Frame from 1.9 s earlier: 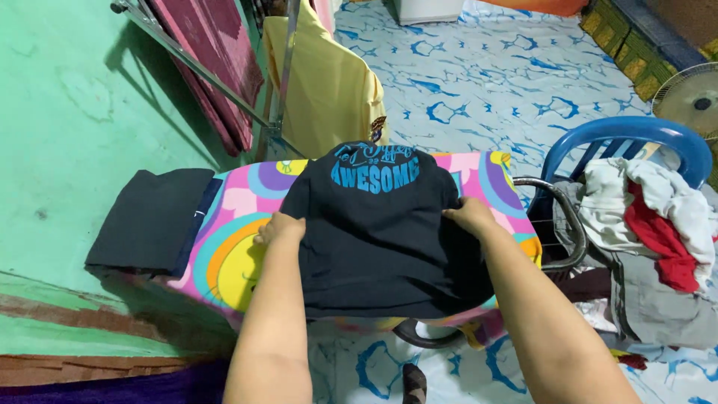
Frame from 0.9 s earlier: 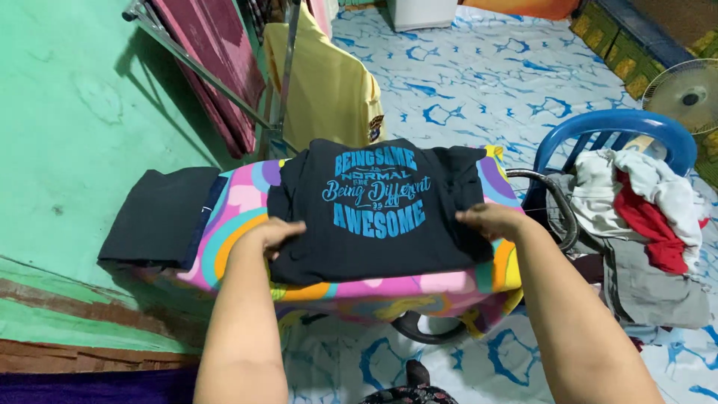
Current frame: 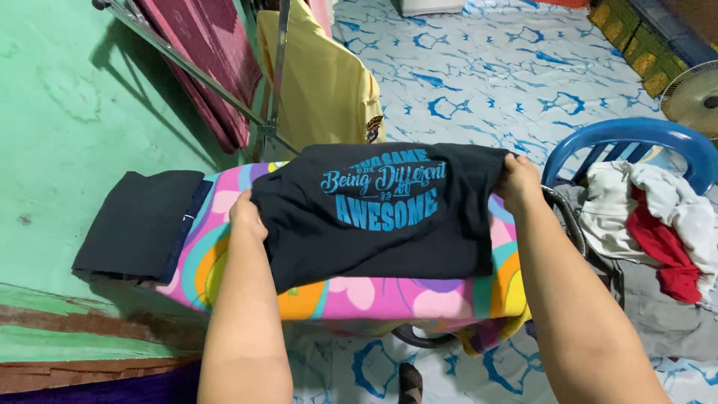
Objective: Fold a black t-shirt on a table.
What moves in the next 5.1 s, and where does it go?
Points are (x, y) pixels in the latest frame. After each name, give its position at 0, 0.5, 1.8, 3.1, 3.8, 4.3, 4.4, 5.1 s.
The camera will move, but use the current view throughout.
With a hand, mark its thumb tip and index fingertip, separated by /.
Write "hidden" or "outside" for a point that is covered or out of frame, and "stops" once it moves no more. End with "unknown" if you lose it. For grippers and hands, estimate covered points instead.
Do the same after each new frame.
black t-shirt with blue lettering: (377, 215) (394, 160) (407, 126) (370, 145) (385, 124) (367, 135) (368, 147) (372, 249)
left hand: (246, 190)/(254, 191) (219, 91)/(234, 95) (68, 47)/(115, 51) outside (86, 7)/(141, 13) outside outside (357, 181)/(330, 170)
right hand: (508, 154)/(504, 158) (585, 66)/(580, 73) (711, 20)/(692, 21) outside outside (661, 21)/(651, 7) (686, 33)/(684, 5) (486, 192)/(484, 184)

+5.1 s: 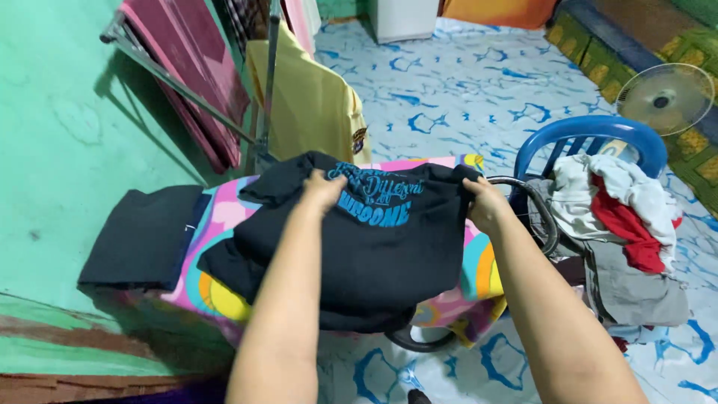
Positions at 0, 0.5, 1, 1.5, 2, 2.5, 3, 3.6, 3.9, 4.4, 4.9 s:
black t-shirt with blue lettering: (365, 241) (334, 243) (335, 242) (350, 237) (337, 237) (353, 185) (414, 111) (404, 58) (414, 96) (368, 186) (379, 151)
left hand: (346, 179)/(320, 172) (403, 172)/(398, 166) (427, 175)/(407, 161) (359, 170)/(351, 163) (311, 184)/(314, 186) (314, 190)/(301, 172) (211, 99)/(206, 86) (203, 3)/outside (224, 88)/(227, 71) (241, 193)/(236, 194) (272, 179)/(271, 172)
right hand: (464, 179)/(462, 172) (446, 156)/(438, 150) (410, 179)/(406, 179) (398, 152)/(385, 148) (396, 205)/(388, 204) (465, 59)/(464, 48) outside outside (589, 45)/(588, 33) (511, 200)/(517, 190) (499, 171)/(503, 170)

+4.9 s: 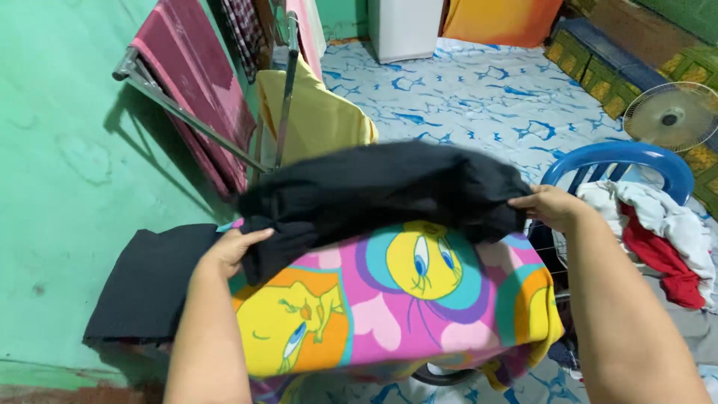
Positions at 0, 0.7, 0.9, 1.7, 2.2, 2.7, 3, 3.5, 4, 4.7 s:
black t-shirt with blue lettering: (381, 191) (383, 142) (400, 82) (364, 249) (372, 283) (370, 279) (362, 282) (367, 282) (371, 279) (378, 279)
left hand: (266, 227)/(266, 217) (177, 101)/(165, 103) (112, 66)/(126, 63) (162, 281)/(174, 277) (187, 362)/(190, 357) (218, 353)/(198, 354) (201, 366)/(202, 364) (226, 346)/(200, 348) (211, 350)/(197, 342) (227, 286)/(214, 295)
right hand: (510, 207)/(513, 204) (606, 61)/(611, 54) outside (572, 236)/(573, 249) (551, 305)/(556, 315) (535, 303)/(550, 303) (540, 309)/(560, 313) (397, 329)/(395, 309) (343, 356)/(338, 318) (321, 338)/(317, 303)

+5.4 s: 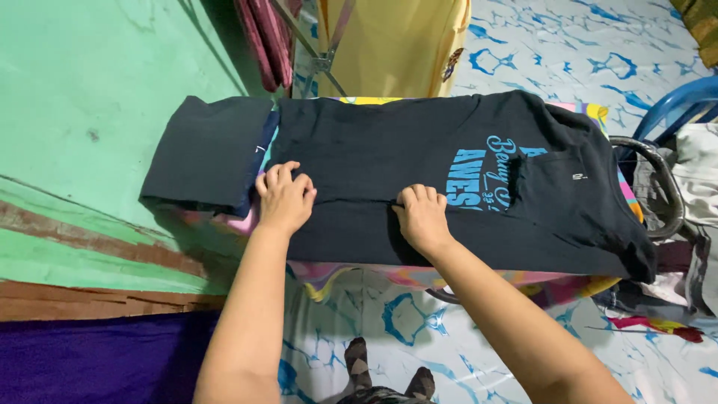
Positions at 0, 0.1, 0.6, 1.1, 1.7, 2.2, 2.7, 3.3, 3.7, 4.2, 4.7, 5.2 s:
black t-shirt with blue lettering: (443, 182) (447, 183) (443, 187) (446, 188) (442, 202) (439, 197) (449, 194) (465, 207) (473, 210) (461, 198) (437, 188) (423, 185)
left hand: (316, 194)/(309, 186) (309, 184)/(302, 181) (346, 225)/(331, 197) (375, 218)/(359, 190) (465, 208)/(456, 197) (518, 180)/(508, 183) (524, 169)/(509, 159) (564, 255)/(555, 221) (556, 261)/(554, 230) (532, 182)/(510, 164) (516, 158)/(508, 151) (500, 125)/(494, 106)
right hand: (396, 207)/(401, 198) (397, 203)/(402, 198) (399, 243)/(393, 210) (409, 248)/(413, 210) (582, 220)/(595, 206) (580, 203)/(584, 188) (600, 164)/(601, 157) (630, 231)/(634, 233) (575, 253)/(581, 227) (552, 228)/(563, 201) (554, 155)/(565, 146) (560, 121)/(572, 110)

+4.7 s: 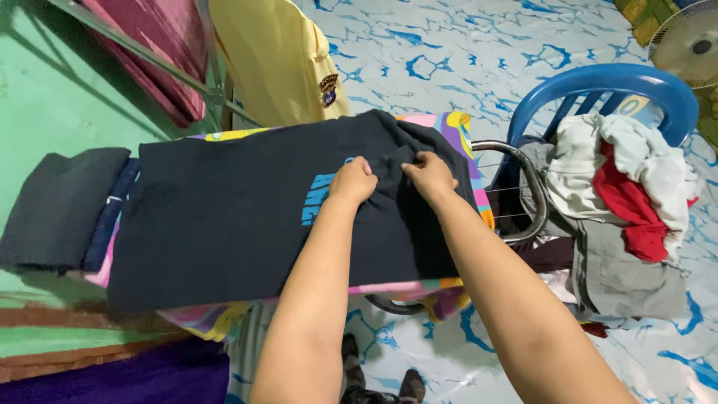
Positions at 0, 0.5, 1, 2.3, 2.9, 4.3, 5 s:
black t-shirt with blue lettering: (297, 215) (281, 215) (293, 221) (307, 206) (297, 227) (292, 228) (296, 219)
left hand: (371, 175)/(365, 168) (353, 145)/(346, 127) (335, 134)/(321, 121) (327, 106)/(324, 102) (340, 204)/(334, 211) (355, 207)/(354, 214) (356, 171)/(351, 172)
right hand: (404, 168)/(419, 156) (404, 134)/(413, 122) (412, 126)/(421, 122) (439, 99)/(448, 99) (422, 185)/(438, 187) (414, 211)/(420, 212) (450, 165)/(459, 168)

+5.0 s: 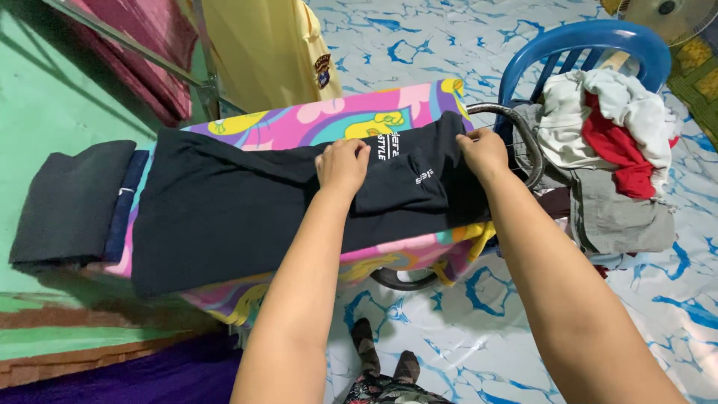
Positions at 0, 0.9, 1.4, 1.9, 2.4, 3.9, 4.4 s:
black t-shirt with blue lettering: (309, 204) (318, 232) (330, 225) (334, 226) (336, 225) (336, 235) (328, 233)
left hand: (367, 148)/(362, 151) (367, 157)/(356, 157) (285, 197)/(291, 180) (231, 193)/(241, 165) (217, 181)/(210, 166) (205, 198)/(195, 184) (236, 215)/(217, 189)
right hand: (457, 137)/(466, 140) (395, 164)/(404, 136) (325, 216)/(322, 193) (297, 200)/(292, 189) (295, 201)/(291, 192) (268, 205)/(269, 184) (301, 210)/(300, 189)

